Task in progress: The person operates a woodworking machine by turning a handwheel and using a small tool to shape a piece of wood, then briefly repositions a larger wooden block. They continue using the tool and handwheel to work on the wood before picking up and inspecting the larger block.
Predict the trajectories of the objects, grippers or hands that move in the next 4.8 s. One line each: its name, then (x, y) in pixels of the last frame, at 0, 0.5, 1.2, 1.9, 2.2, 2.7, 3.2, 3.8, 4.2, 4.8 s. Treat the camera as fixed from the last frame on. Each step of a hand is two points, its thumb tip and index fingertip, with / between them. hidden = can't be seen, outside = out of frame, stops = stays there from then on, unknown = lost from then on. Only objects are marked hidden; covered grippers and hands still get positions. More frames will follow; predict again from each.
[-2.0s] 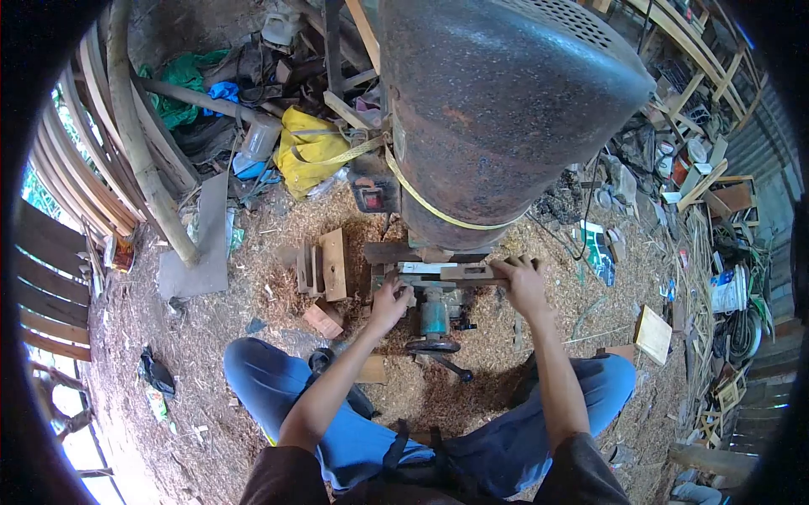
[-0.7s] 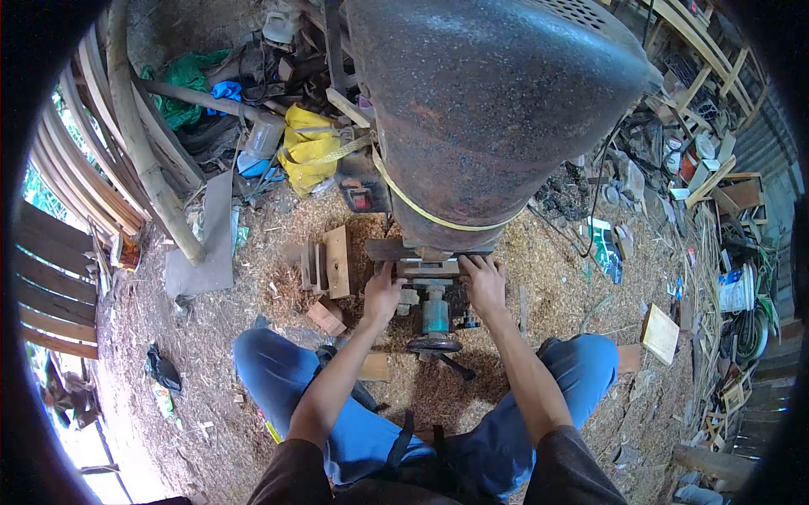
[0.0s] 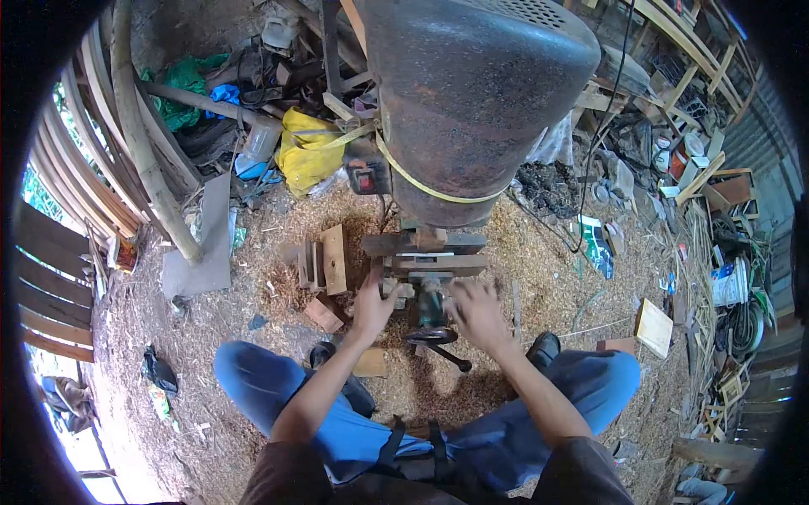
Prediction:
left hand: (398, 286)/(382, 267) (419, 341)/(419, 327) (419, 345)/(418, 332) (421, 346)/(419, 326) (420, 344)/(417, 328) (417, 344)/(414, 330) (414, 343)/(415, 330) (414, 346)/(413, 333) (419, 339)/(420, 329) (520, 327)/(517, 308)
right hand: (450, 303)/(452, 281) (458, 343)/(456, 330) (447, 345)/(451, 327) (445, 340)/(452, 322) (453, 344)/(456, 328) (447, 340)/(447, 327) (436, 341)/(435, 327) (439, 341)/(437, 323) (449, 341)/(451, 323) (521, 320)/(525, 315)

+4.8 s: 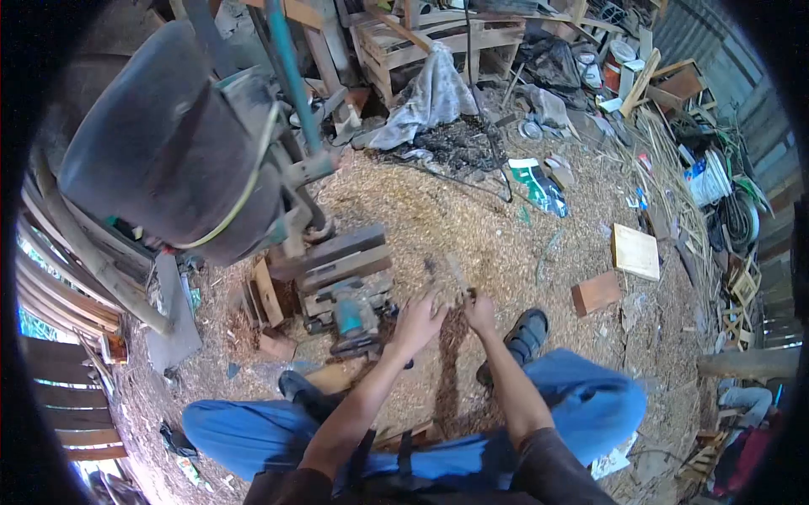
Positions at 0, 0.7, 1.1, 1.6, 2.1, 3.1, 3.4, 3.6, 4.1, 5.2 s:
thin flat pale strip: (458, 278) (434, 263) (383, 282) (350, 280) (338, 284) stops
left hand: (446, 308)/(438, 289) (430, 295)/(427, 274) (316, 317)/(307, 295) (325, 297)/(318, 284) (300, 293)/(281, 277) (317, 298)/(303, 289) (313, 297)/(300, 288) (313, 298)/(299, 289) (312, 296)/(305, 293) (311, 294)/(310, 297)
right hand: (463, 295)/(469, 288) (458, 291)/(463, 272) (436, 284)/(423, 273) (407, 266)/(405, 258) (384, 273)/(391, 250) (388, 275)/(393, 250) (384, 274)/(391, 248) (384, 271)/(394, 254) (384, 267)/(399, 262) (383, 268)/(393, 264)

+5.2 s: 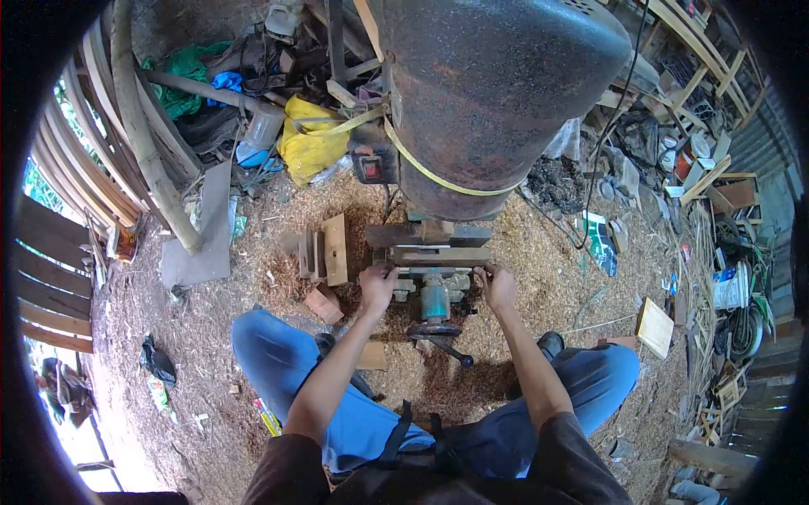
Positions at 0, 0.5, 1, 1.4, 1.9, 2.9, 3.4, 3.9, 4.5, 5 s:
left hand: (397, 268)/(393, 270) (388, 269)/(383, 266) (388, 267)/(373, 258) (387, 269)/(376, 251) (385, 267)/(376, 252) (387, 268)/(380, 249) (388, 268)/(379, 248) (391, 294)/(369, 269) (418, 335)/(421, 321) (416, 337)/(421, 321)
right hand: (476, 268)/(482, 268) (469, 269)/(472, 266) (467, 274)/(467, 267) (475, 277)/(473, 264) (473, 282)/(470, 262) (470, 276)/(472, 266) (470, 279)/(472, 265) (464, 343)/(473, 337) (441, 353)/(451, 359) (440, 356)/(446, 356)

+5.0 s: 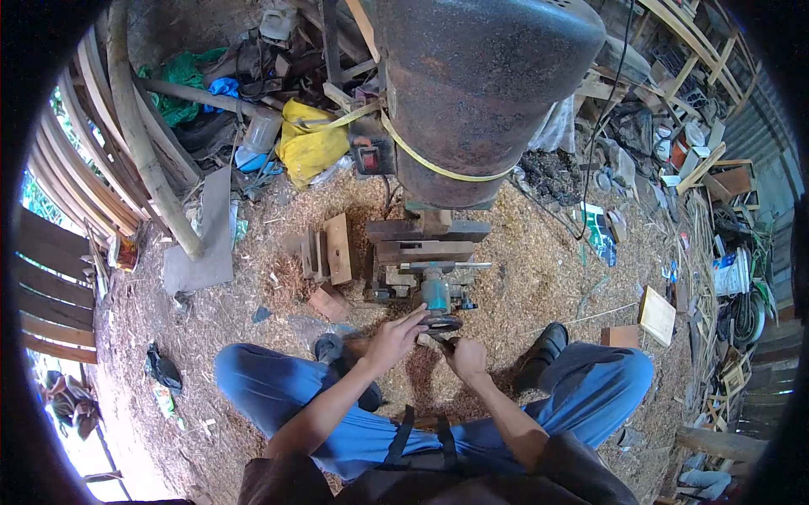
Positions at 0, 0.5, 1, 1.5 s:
left hand: (422, 330)/(426, 314) (419, 327)/(425, 311) (432, 326)/(442, 304) (420, 328)/(433, 307)

